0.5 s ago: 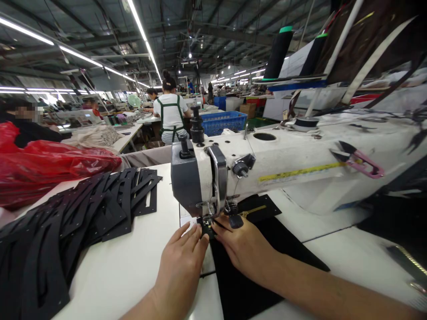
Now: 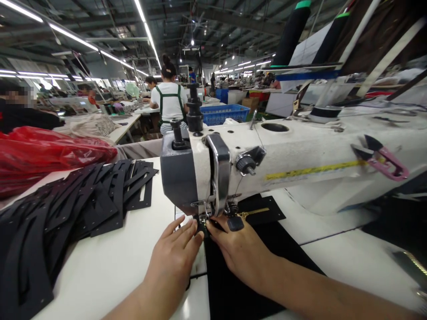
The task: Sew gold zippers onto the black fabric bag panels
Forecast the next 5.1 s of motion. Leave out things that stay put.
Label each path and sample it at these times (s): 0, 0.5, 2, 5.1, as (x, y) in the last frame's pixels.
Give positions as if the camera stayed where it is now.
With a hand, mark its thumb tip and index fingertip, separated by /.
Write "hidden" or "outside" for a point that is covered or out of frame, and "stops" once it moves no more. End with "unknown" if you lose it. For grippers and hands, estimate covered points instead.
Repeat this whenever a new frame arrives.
black fabric panel with gold zipper: (267, 253) (258, 246) (260, 246) hidden
left hand: (197, 242)/(205, 238) (197, 234)/(204, 234) (199, 232)/(203, 231) outside
right hand: (217, 234)/(206, 236) (215, 228)/(201, 229) (213, 226)/(198, 225) (349, 307)/(331, 296)

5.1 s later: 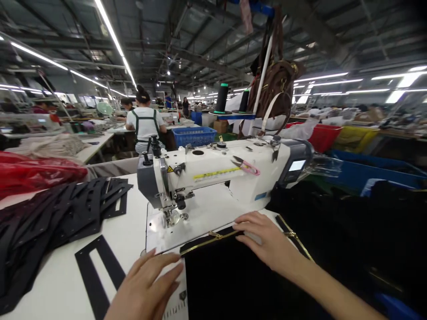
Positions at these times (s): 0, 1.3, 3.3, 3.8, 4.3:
black fabric panel with gold zipper: (230, 276) (215, 271) (214, 256) (211, 247) (208, 246)
black slotted zipper trim strip: (101, 277) (101, 277) (105, 289) hidden hidden
left hand: (179, 272)/(191, 263) (177, 270)/(183, 273) outside/(143, 248) unknown

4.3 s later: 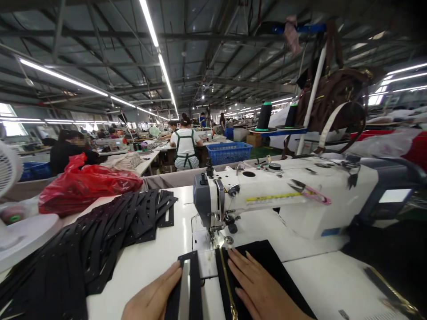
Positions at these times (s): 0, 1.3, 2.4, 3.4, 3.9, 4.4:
black fabric panel with gold zipper: (264, 280) (264, 269) (258, 271) (256, 252) stops
black slotted zipper trim strip: hidden (223, 272) (224, 278) (224, 268) (219, 262) (222, 268)
right hand: (241, 287)/(224, 264) (229, 288)/(218, 254) (242, 286)/(219, 257) (232, 264)/(217, 239) (229, 261)/(219, 235) (230, 261)/(222, 233)

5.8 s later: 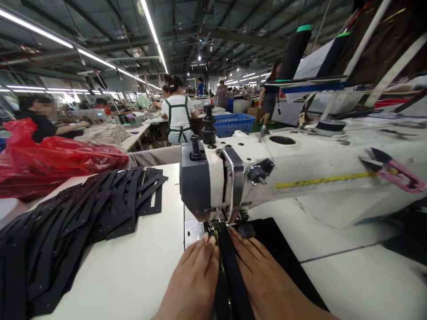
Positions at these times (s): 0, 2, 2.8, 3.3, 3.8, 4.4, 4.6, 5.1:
black fabric panel with gold zipper: (270, 258) (283, 280) (268, 252) (264, 239) (261, 239) (261, 242) (264, 243) (265, 234)
black slotted zipper trim strip: (225, 276) (227, 280) (222, 251) (216, 242) (221, 246) (221, 246) (219, 251) (220, 239)
left hand: (214, 265)/(221, 249) (218, 283)/(222, 271) (213, 243)/(214, 245) (210, 260)/(222, 245) (213, 265)/(226, 254) (208, 273)/(225, 255) (206, 289)/(221, 271) (213, 271)/(221, 268)

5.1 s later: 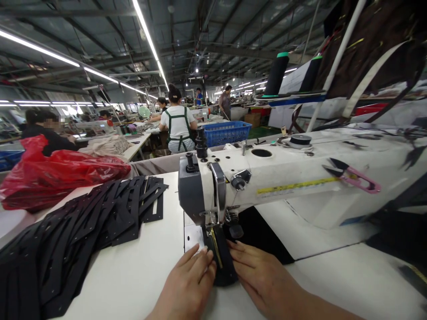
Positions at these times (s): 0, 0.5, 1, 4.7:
black fabric panel with gold zipper: (257, 236) (251, 226) (250, 223) (258, 283)
black slotted zipper trim strip: (218, 242) (215, 234) (213, 232) (241, 234)
left hand: (211, 270)/(218, 268) (210, 249)/(214, 247) (204, 248)/(212, 243) (201, 254)/(208, 248)
right hand: (238, 270)/(216, 268) (231, 246)/(222, 257) (229, 237)/(218, 244) (247, 215)/(251, 216)

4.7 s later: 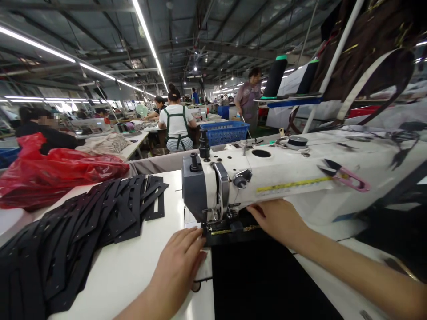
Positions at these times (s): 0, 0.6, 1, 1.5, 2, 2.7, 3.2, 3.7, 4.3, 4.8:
black fabric panel with gold zipper: (257, 276) (265, 262) (264, 256) (266, 257) (259, 257) (261, 255) (232, 265) (218, 287) (251, 281) hidden
black slotted zipper trim strip: (240, 230) (246, 226) (248, 222) (247, 222) (244, 220) (244, 219) (232, 241) (231, 269) (236, 246) hidden
left hand: (202, 249)/(209, 244) (205, 246)/(214, 245) (206, 245)/(214, 242) (209, 242)/(215, 240) (208, 239)/(211, 242) (204, 236)/(208, 240) (200, 249)/(210, 249) (214, 284)/(224, 268) (222, 255)/(226, 249) unknown
right hand: (247, 213)/(250, 214) (221, 258)/(214, 254) (224, 244)/(212, 237) (223, 246)/(214, 242) (221, 241)/(213, 236) (221, 239)/(212, 236) (243, 274)/(239, 244) (265, 279)/(261, 294) (258, 238)/(258, 258) unknown

